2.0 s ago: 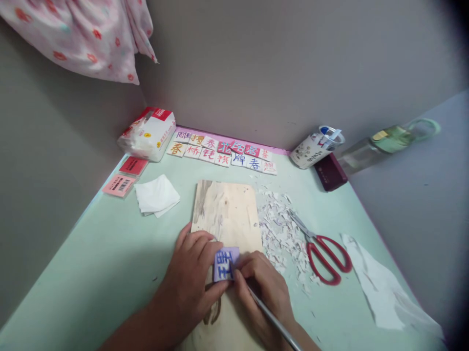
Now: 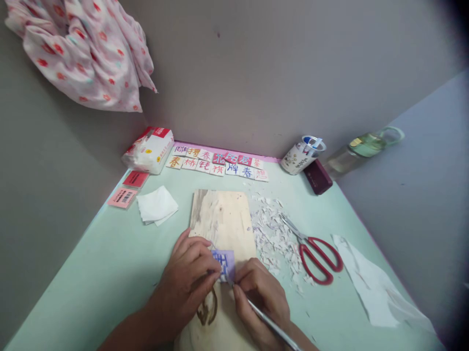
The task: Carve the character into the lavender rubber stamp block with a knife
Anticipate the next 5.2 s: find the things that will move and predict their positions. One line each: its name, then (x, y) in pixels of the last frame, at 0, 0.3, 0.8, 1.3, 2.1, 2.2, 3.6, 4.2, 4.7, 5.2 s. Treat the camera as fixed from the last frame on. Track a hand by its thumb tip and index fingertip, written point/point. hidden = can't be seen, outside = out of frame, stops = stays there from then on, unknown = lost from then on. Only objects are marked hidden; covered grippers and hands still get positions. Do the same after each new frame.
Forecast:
lavender rubber stamp block: (223, 265) (224, 266) (222, 263) (221, 267) (226, 269) (226, 269) (228, 269) (226, 278) (227, 288) (245, 297)
silver craft knife: (267, 320) (283, 289) (280, 285) (286, 291) (279, 283) (285, 283) (295, 306) (296, 299) stops
left hand: (211, 268)/(219, 276) (222, 285)/(217, 292) (206, 262)/(218, 239) (208, 272)/(221, 244) (219, 285)/(229, 252) (218, 283)/(227, 252) (218, 281)/(233, 256) (214, 287)/(230, 254) (217, 315)/(218, 279) (226, 301)/(241, 265)
right hand: (239, 281)/(243, 300) (250, 255)/(255, 272) (248, 254)/(254, 266) (245, 269)/(254, 279) (243, 272)/(247, 284) (250, 270)/(249, 282) (255, 276)/(259, 294) (257, 272)/(260, 287) stops

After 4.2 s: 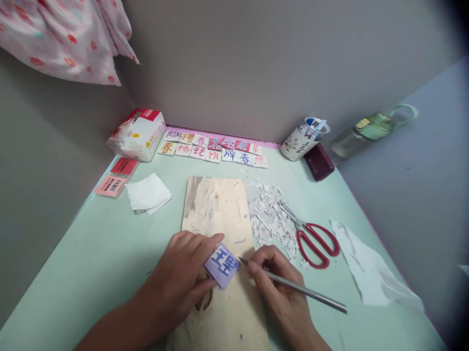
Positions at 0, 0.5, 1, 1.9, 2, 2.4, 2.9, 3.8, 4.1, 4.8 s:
lavender rubber stamp block: (221, 265) (222, 275) (241, 283) (234, 271) stops
silver craft knife: (292, 285) (293, 282) (295, 284) (281, 307) (279, 309) (273, 307) (270, 308) (271, 310) (271, 312) (268, 317)
left hand: (210, 274)/(225, 242) (213, 300)/(213, 266) (221, 286)/(237, 253) (217, 279)/(226, 260) stops
right hand: (253, 259)/(256, 274) (253, 258)/(256, 273) (253, 258)/(256, 273) (241, 270)/(243, 285) (238, 271)/(239, 286) (234, 270)/(234, 284) (234, 269)/(234, 283) (235, 272)/(237, 290) (235, 274)/(237, 291) (238, 281)/(239, 298)

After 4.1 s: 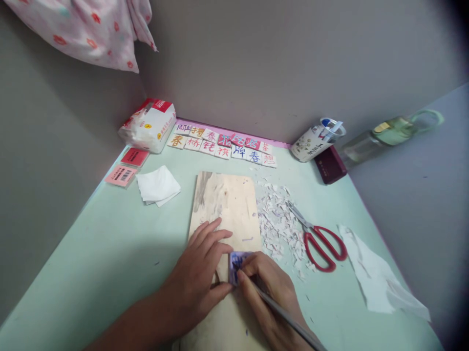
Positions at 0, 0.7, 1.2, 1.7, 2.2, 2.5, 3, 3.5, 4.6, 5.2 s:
lavender rubber stamp block: (237, 267) (240, 267) (240, 263) (241, 269) (239, 254) (237, 248) stops
silver craft knife: (280, 311) (277, 315) (284, 318) (294, 335) (297, 327) (291, 319) (294, 309) (290, 318) (287, 325) (286, 326)
left hand: (224, 273)/(233, 257) (223, 274)/(233, 258) (228, 273)/(229, 263) (218, 271)/(222, 279) (226, 263)/(234, 242) (227, 259)/(233, 238) (227, 259)/(232, 237) (228, 258)/(231, 240) (224, 249)/(233, 233) (221, 250)/(233, 234)
right hand: (244, 271)/(245, 287) (246, 278)/(247, 295) (248, 280)/(250, 297) (250, 293)/(253, 312) (257, 280)/(259, 292) (258, 273)/(258, 289) (259, 267)/(266, 290) (258, 267)/(262, 288) (255, 270)/(260, 292) (255, 273)/(260, 296)

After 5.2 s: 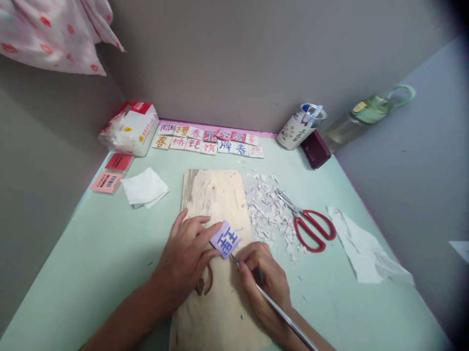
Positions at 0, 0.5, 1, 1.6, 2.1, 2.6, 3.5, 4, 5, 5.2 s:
lavender rubber stamp block: (225, 239) (226, 239) (226, 240) (227, 240) (229, 239) (231, 238) (231, 245) stops
silver craft knife: (274, 305) (273, 307) (269, 310) (267, 314) (272, 314) (291, 291) (278, 292) (277, 290) (292, 290) (298, 295)
left hand: (212, 243)/(222, 226) (213, 243)/(223, 227) (213, 244)/(223, 227) (225, 252)/(225, 230) (224, 245)/(227, 249) (225, 248)/(230, 258) (213, 256)/(217, 270) (208, 246)/(221, 251) (223, 254)/(233, 243) (223, 258)/(236, 250)
right hand: (244, 261)/(250, 281) (243, 263)/(248, 283) (242, 267)/(246, 287) (240, 268)/(242, 287) (241, 268)/(245, 288) (253, 256)/(261, 276) (245, 257)/(252, 275) (245, 258)/(253, 274) (254, 257)/(262, 274) (258, 259)/(265, 275)

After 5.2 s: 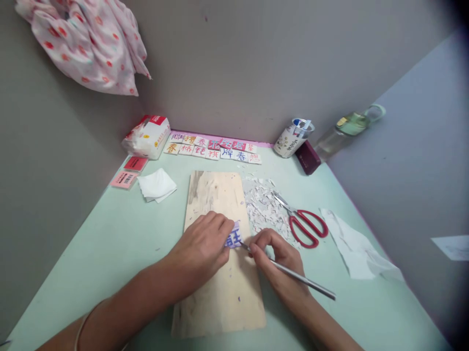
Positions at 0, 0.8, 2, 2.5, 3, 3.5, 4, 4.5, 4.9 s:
lavender rubber stamp block: (232, 235) (237, 249) (235, 249) (236, 249) (236, 249) (236, 249) (237, 249) (232, 244) (231, 243)
silver craft knife: (287, 271) (277, 300) (276, 294) (277, 292) (283, 294) (281, 295) (284, 293) (280, 291) (273, 300)
left hand: (223, 244)/(235, 238) (224, 252)/(243, 232) (227, 251)/(242, 233) (227, 252)/(241, 233) (226, 251)/(241, 234) (225, 250)/(241, 233) (225, 252)/(240, 233) (223, 256)/(237, 233) (222, 246)/(234, 231)
right hand: (254, 243)/(260, 257) (246, 264)/(247, 278) (242, 260)/(247, 275) (245, 259)/(250, 275) (246, 261)/(251, 274) (247, 262)/(252, 277) (248, 264)/(254, 277) (248, 259)/(254, 274) (247, 262)/(251, 280)

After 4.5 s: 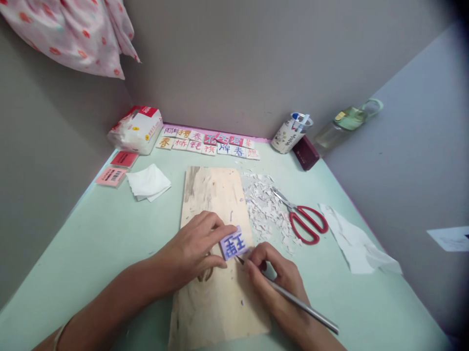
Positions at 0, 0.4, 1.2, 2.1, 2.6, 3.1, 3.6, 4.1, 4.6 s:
silver craft knife: (287, 294) (280, 304) (292, 300) (295, 288) (294, 287) (292, 293) (292, 293) (291, 297) (289, 301)
left hand: (223, 257)/(238, 232) (222, 247)/(234, 231) (228, 252)/(232, 233) (237, 253)/(230, 236) stops
right hand: (251, 261)/(258, 276) (249, 263)/(255, 282) (255, 260)/(264, 281) (259, 254)/(267, 271) (259, 252)/(266, 270) (257, 255)/(263, 273) (256, 256)/(263, 274) (254, 259)/(262, 277) (253, 262)/(263, 282)

